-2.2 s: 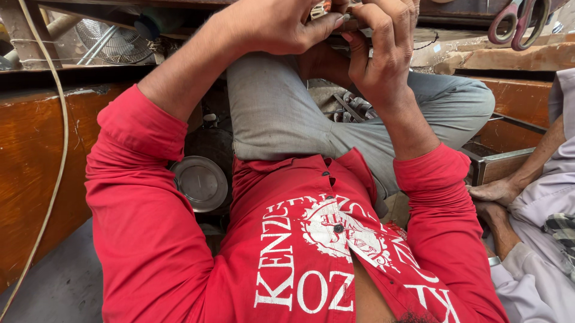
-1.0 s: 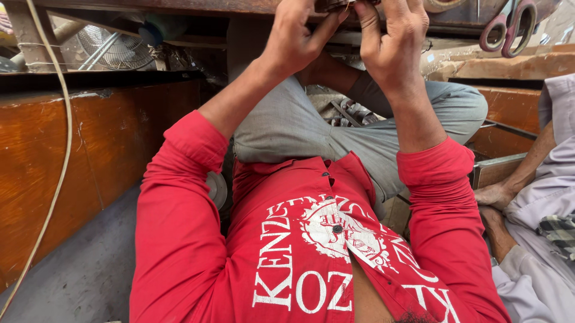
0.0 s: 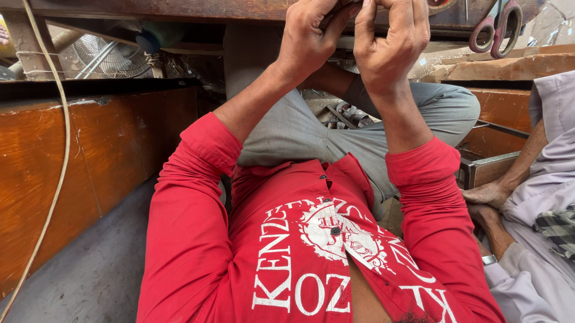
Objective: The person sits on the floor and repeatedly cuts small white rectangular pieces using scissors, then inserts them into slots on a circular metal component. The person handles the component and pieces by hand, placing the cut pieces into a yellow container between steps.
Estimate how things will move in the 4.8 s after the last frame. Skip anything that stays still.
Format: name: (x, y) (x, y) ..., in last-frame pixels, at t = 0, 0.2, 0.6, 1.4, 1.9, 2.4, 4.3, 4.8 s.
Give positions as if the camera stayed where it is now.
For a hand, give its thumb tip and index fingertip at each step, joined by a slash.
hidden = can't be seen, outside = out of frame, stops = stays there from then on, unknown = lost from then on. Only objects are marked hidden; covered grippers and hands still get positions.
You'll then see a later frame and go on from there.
circular metal motor stator: (346, 5) (349, 5) (348, 3) (345, 8) (345, 11) (344, 10) outside outside
left hand: (354, 9)/(355, 0) (356, 5)/outside (353, 6)/outside (355, 8)/outside (353, 11)/(351, 1) (355, 8)/outside outside outside
right hand: outside/(376, 6) (359, 12)/(365, 15) (358, 2)/outside (374, 10)/(375, 3) (362, 0)/(361, 1) (369, 0)/outside outside outside

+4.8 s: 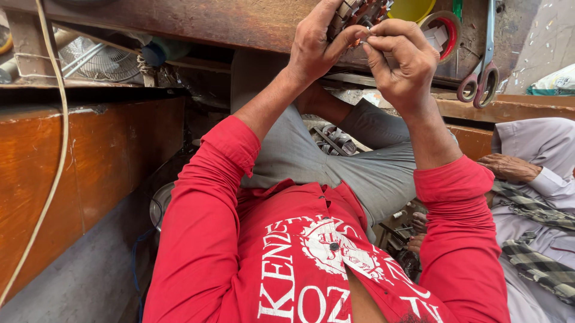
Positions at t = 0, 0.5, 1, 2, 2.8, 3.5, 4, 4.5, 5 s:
circular metal motor stator: (361, 13) (348, 18) (349, 20) (384, 35) (389, 61) (382, 16) (373, 11) (366, 11) outside
small white paper piece: (366, 38) (360, 1) (352, 3) (381, 31) (380, 60) hidden hidden hidden hidden
small white paper piece: hidden hidden hidden hidden hidden hidden hidden (435, 37) (392, 94)
left hand: (362, 28)/outside (344, 21)/outside (346, 20)/outside (359, 53)/(367, 19) (361, 80)/(375, 42) (340, 11)/outside outside (321, 3)/outside (387, 95)/(395, 64)
right hand: (367, 41)/(371, 38) (364, 5)/(368, 7) (361, 7)/(366, 4) (383, 35)/(398, 3) (385, 62)/(395, 42) (438, 42)/(442, 29) (418, 49)/(422, 32) (440, 36)/(442, 35) (402, 94)/(400, 87)

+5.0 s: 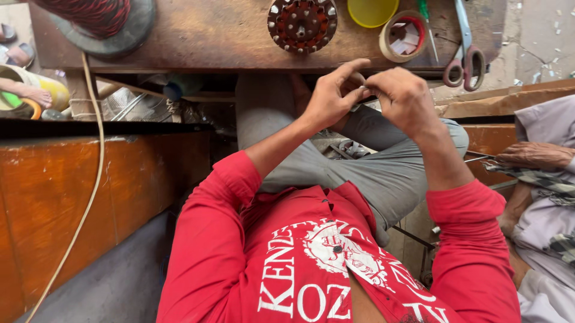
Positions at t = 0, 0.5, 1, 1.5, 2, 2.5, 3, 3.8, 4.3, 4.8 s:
pink-handled scissors: (466, 45) (457, 46) (376, 102) (368, 99) (370, 100) (371, 98) (371, 101) (378, 98) (389, 96) (379, 95)
small white paper piece: (367, 88) (346, 85) (360, 70) (370, 75) (362, 55) (351, 9) (366, 9) (366, 9) hidden hidden
left hand: (364, 90)/(364, 61) (345, 85)/(349, 75) (355, 72)/(358, 63) (361, 75)/(363, 68) (354, 53)/(356, 45) (343, 4)/outside (363, 56)/(368, 48) (370, 62)/(375, 54) (370, 22)/(377, 1) unknown
right hand: (377, 87)/(373, 80) (444, 67)/(467, 46) (353, 133)/(374, 94) (332, 134)/(360, 86) (339, 118)/(362, 88) (339, 115)/(364, 90) (337, 124)/(362, 86) (345, 113)/(372, 83) (354, 104)/(382, 86) (345, 106)/(370, 90)

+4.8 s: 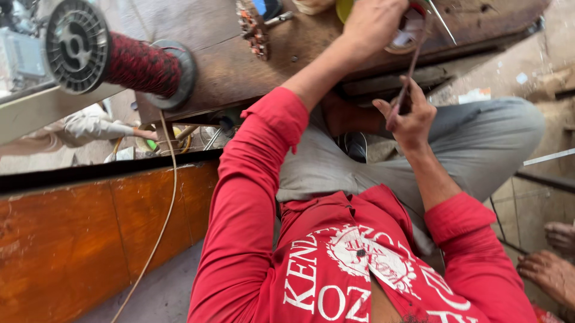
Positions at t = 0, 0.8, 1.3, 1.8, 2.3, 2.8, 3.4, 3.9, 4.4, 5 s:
pink-handled scissors: (406, 83) (389, 93) (384, 94) (385, 94) (405, 88) (404, 88) (403, 88) (388, 92) (387, 94) (394, 91)
small white paper piece: hidden (384, 50) (387, 65) (388, 66) hidden hidden hidden hidden hidden hidden
small white paper piece: hidden hidden hidden hidden hidden hidden (389, 28) (384, 48) (392, 60) (389, 50)
right hand: (375, 101)/(403, 78) (365, 115)/(388, 81) (361, 124)/(383, 81) (364, 117)/(385, 83) (376, 107)/(403, 78) (375, 106)/(402, 79) (374, 106)/(400, 78) (364, 117)/(387, 82) (364, 126)/(384, 83) (366, 116)/(389, 82)

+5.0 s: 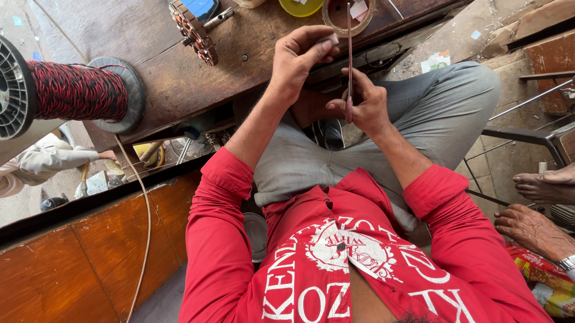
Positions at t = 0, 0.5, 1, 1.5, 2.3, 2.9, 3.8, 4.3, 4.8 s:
pink-handled scissors: (349, 76) (343, 79) (344, 79) (358, 73) (391, 62) outside outside stops
small white paper piece: (333, 39) (340, 49) (339, 51) hidden hidden (330, 95) (321, 94) (324, 95) (329, 94)
left hand: (328, 45)/(331, 32) (333, 52)/(337, 40) (333, 52)/(337, 41) outside (326, 86)/(328, 78) (329, 100)/(328, 95) (321, 94)/(318, 92) (323, 96)/(322, 93) (327, 94)/(327, 93)
right hand: (325, 108)/(341, 70) (324, 118)/(338, 69) (324, 110)/(340, 71) (332, 97)/(356, 64) (383, 62)/(408, 40) outside (329, 94)/(322, 92) (331, 96)/(326, 94) (333, 96)/(332, 95)

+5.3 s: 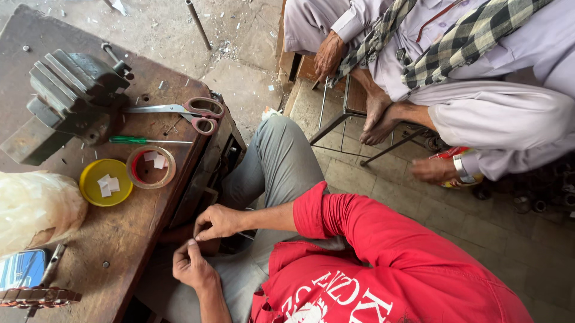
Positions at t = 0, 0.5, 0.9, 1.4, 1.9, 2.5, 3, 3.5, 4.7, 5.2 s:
circular metal motor stator: (38, 297) (38, 297) (67, 301) (98, 235) (93, 237) (92, 246) (79, 240) (86, 246) (116, 237) (100, 239)
small white paper piece: (194, 239) (194, 233) (192, 223) (180, 226) (75, 284) (51, 287) (45, 294) (70, 279) hidden hidden
left hand: (191, 244)/(193, 244) (110, 289)/(95, 295) (58, 304)/(23, 312) (84, 260)/(62, 265) (84, 264)/(60, 278) (85, 260)/(64, 280) (82, 263)/(55, 288) (94, 262)/(55, 289) (119, 257)/(78, 282) (85, 263)/(55, 278)
right hand: (200, 243)/(199, 239) (197, 234)/(196, 231) (191, 224)/(193, 221) (184, 228)/(182, 224) (84, 281)/(80, 280) (55, 284)/(56, 284) (56, 292)/(43, 296) (68, 283)/(36, 284) (106, 263)/(76, 267) (106, 180)/(98, 186)

